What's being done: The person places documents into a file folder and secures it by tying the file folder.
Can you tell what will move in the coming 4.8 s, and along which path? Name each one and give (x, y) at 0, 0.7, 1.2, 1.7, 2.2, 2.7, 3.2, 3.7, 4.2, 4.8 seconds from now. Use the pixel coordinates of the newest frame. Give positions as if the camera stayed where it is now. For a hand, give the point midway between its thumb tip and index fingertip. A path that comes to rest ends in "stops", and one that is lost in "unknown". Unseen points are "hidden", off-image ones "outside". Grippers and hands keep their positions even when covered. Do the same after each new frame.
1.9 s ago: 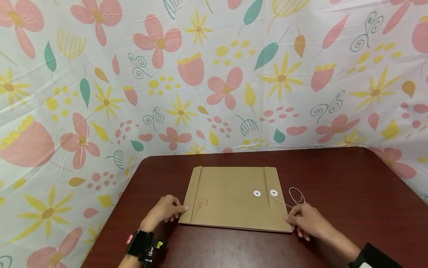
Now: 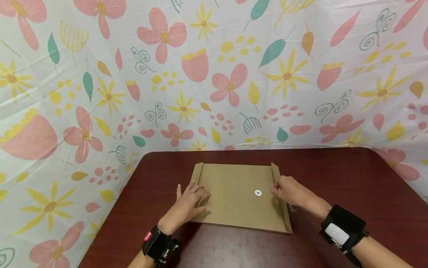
right hand: (282, 191) (272, 192) unknown

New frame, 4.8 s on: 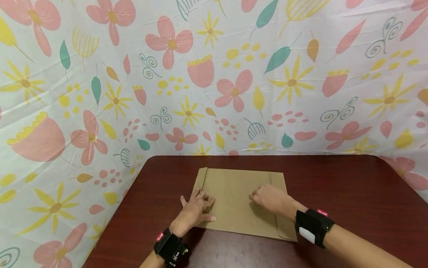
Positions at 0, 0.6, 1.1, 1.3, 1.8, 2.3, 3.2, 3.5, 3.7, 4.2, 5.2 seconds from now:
right hand: (265, 199) (266, 196) (274, 195) (277, 196) (277, 203) (270, 204) (263, 195) (269, 194) (275, 194) (274, 197) (263, 205)

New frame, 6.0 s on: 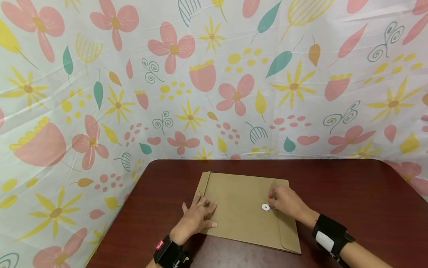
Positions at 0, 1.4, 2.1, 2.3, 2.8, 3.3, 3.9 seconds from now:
right hand: (274, 199) (272, 212) (269, 207) (268, 204) (276, 203) (277, 210) (265, 213)

